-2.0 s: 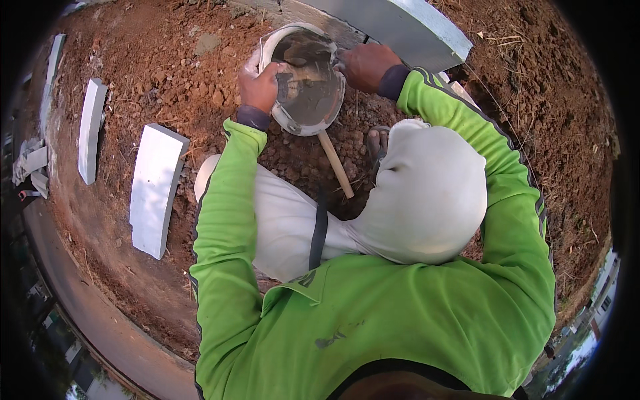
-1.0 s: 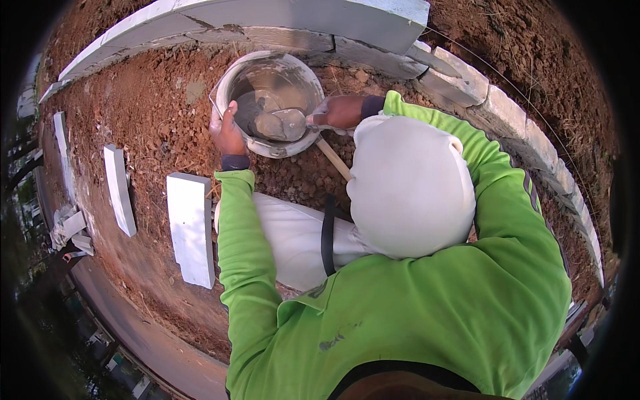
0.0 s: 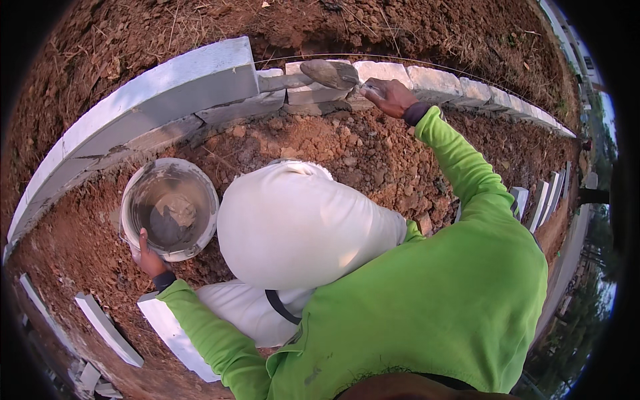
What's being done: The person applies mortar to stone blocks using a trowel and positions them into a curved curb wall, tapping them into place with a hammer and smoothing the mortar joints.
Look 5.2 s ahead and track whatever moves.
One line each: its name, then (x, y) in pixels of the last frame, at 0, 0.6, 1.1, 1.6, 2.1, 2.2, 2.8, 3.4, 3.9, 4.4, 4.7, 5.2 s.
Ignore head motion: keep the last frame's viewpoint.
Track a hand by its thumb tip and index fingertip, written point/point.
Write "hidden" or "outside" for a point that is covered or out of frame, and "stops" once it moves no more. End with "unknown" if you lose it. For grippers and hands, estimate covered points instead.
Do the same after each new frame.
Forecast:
steel trowel with wooden handle: (343, 79) (374, 74) (378, 75) (348, 75) (390, 81) (391, 80) (358, 101) (201, 187) (195, 206) (369, 101) (400, 73) (422, 79)
left hand: (145, 232)/(138, 227) (143, 239)/(141, 232) (144, 238)/(139, 232) (144, 241)/(139, 236) (144, 239)/(141, 235) (144, 238)/(141, 235) (150, 227)/(147, 219) (158, 216)/(152, 209) (142, 223)/(146, 214) (143, 232)/(142, 227) (142, 234)/(141, 230) (144, 238)/(142, 233)
right hand: (362, 94)/(364, 84) (397, 89)/(396, 74) (400, 91)/(399, 77) (371, 88)/(371, 75) (410, 98)/(410, 85) (413, 98)/(414, 85) (378, 122)/(379, 109) (219, 187)/(215, 183) (209, 196)/(213, 199) (380, 107)/(381, 106) (415, 88)/(418, 77) (436, 95)/(441, 85)

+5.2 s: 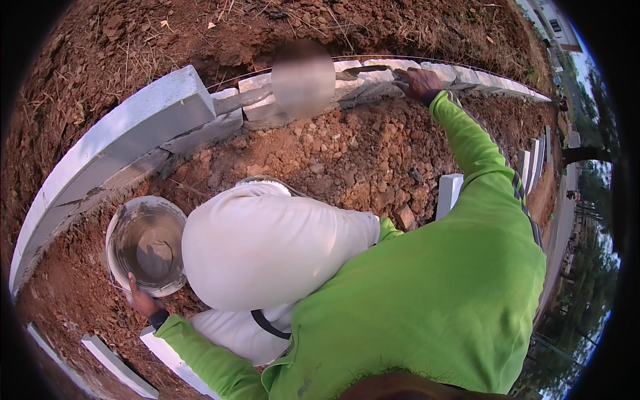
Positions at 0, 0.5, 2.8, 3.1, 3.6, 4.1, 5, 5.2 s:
steel trowel with wooden handle: (378, 70) (373, 73) (188, 241) (179, 233) (172, 232) (362, 82) (397, 67) (387, 69)
left hand: (133, 275)/(131, 271) (131, 273)/(130, 270) (132, 259)/(132, 251) (129, 267)/(134, 257) (129, 264)/(127, 257) (133, 273)/(130, 268) (135, 285)/(128, 273) (134, 282)/(129, 272)
right hand: (395, 84)/(399, 73) (387, 90)/(394, 82) (194, 242)/(202, 231) (189, 221)/(194, 223) (196, 204)/(197, 208) (380, 94)/(382, 89) (412, 80)/(410, 68) (406, 81)/(404, 70)

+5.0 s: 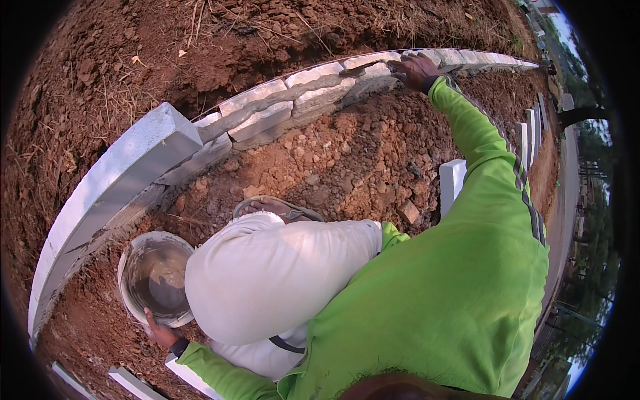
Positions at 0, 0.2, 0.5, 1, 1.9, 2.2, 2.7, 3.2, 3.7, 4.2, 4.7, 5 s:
white mortar bucket: (158, 279) (157, 279) (158, 278) (158, 279) (157, 279) (158, 280) (160, 279) (173, 293) outside outside (421, 394) (418, 311)
steel trowel with wooden handle: (378, 63) (368, 66) (381, 64) (385, 66) (372, 70) (364, 70) (372, 69) (389, 75) (446, 91) (469, 78) (415, 107) (400, 87)
left hand: (153, 317)/(144, 306) (151, 314)/(146, 306) (150, 312)/(147, 306) (148, 310)/(145, 305) (148, 309)/(147, 306) (149, 311)/(148, 307) (144, 311)/(142, 305) (171, 326)/(173, 320) outside outside outside (454, 338)/(430, 343)
right hand: (396, 74)/(391, 62) (389, 76)/(385, 65) (402, 73)/(397, 62) (409, 78)/(407, 67) (396, 89)/(392, 74) (390, 81)/(384, 68) (395, 79)/(388, 68) (405, 91)/(408, 86) (456, 89)/(459, 108) (476, 77)/(489, 101) (422, 101)/(421, 110) (420, 93)/(415, 91)

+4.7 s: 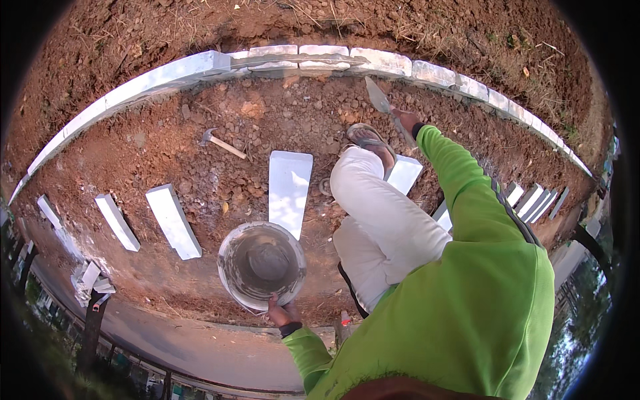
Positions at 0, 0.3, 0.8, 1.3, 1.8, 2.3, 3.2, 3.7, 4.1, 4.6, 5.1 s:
white mortar bucket: (262, 266) (294, 218) (303, 128) (321, 124) (332, 127) (321, 123) (311, 122) (323, 125) (325, 124) (295, 131) (295, 136)
steel trowel with wooden handle: (385, 106) (382, 88) (390, 64) (359, 83) (324, 117) (335, 123) (404, 64) (403, 68) (341, 100) (311, 113) (286, 119)
left hand: (274, 294)/(264, 287) (298, 250)/(289, 245) (284, 153)/(278, 149) (305, 123)/(299, 118) (313, 127)/(306, 121) (292, 137)/(287, 134) (279, 139)/(274, 131) (297, 131)/(292, 126) (301, 127)/(294, 121) (274, 142)/(272, 142) (308, 179)/(317, 184)
right hand: (390, 105)/(393, 110) (391, 99)/(396, 95) (400, 80)/(402, 70) (378, 94)/(374, 83) (348, 122)/(348, 119) (362, 128)/(354, 125) (416, 82)/(418, 73) (415, 85)/(418, 76) (363, 109)/(360, 98) (329, 113)/(323, 107) (300, 106)/(289, 107)

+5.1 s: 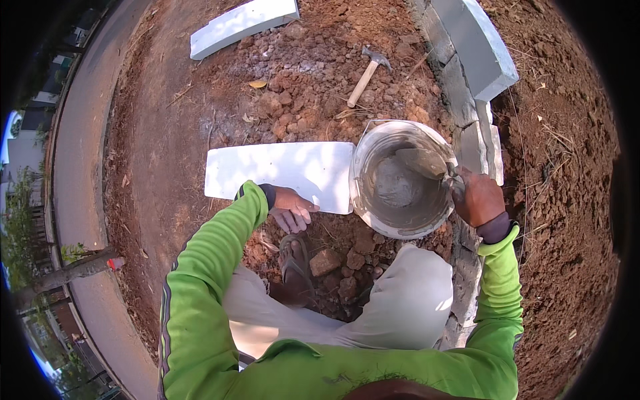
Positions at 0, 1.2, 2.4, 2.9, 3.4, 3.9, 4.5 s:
white mortar bucket: (404, 180) (404, 180) (404, 180) (404, 180) (404, 180) (407, 177) (417, 174)
steel trowel with wooden handle: (432, 168) (417, 181) (417, 181) (430, 180) (428, 173) (437, 170) (476, 223)
white rectangular block: (280, 174) (237, 169) (224, 187) (224, 186) (213, 191) stops
left hand: (319, 206)/(304, 220) (203, 193)/(221, 179) (197, 201)/(156, 181) (206, 204)/(144, 162) (265, 215)/(234, 178) (363, 146)/(352, 145) (382, 143)/(378, 134)
right hand: (461, 191)/(461, 173) (246, 162)/(193, 169) (327, 138)/(305, 96) (455, 189)/(456, 181) (459, 191)/(459, 187) (474, 191)/(472, 184) (496, 253)/(502, 244)

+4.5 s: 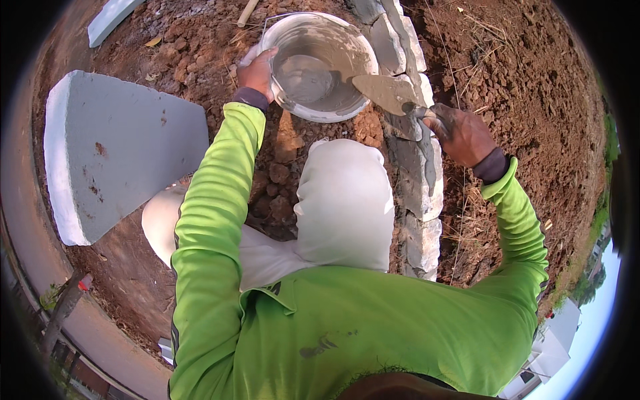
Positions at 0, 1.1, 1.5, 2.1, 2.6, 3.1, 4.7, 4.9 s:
white mortar bucket: (318, 67) (346, 79) (348, 82) (311, 65) stops
steel trowel with wooden handle: (397, 99) (367, 71) (344, 110) (348, 88) (327, 34) (77, 115) (107, 58) (139, 24)
white rectangular block: (122, 148) (122, 148) (122, 148) (122, 148) (122, 148) (114, 138) (108, 130) (109, 131)
left hand: (273, 47)/(271, 43) (323, 49)/(321, 41) (322, 49)/(322, 41) (249, 52)/(230, 54) (125, 212)/(67, 238) (117, 185)/(84, 193) (108, 174)/(80, 178) (107, 175)/(78, 179)
right hand: (428, 123)/(435, 116) (404, 82)/(404, 84) (369, 129)/(367, 117) (381, 117)/(374, 123) (378, 82)/(360, 73) (142, 107)/(100, 91) (187, 58)/(136, 46) (214, 47)/(177, 15)

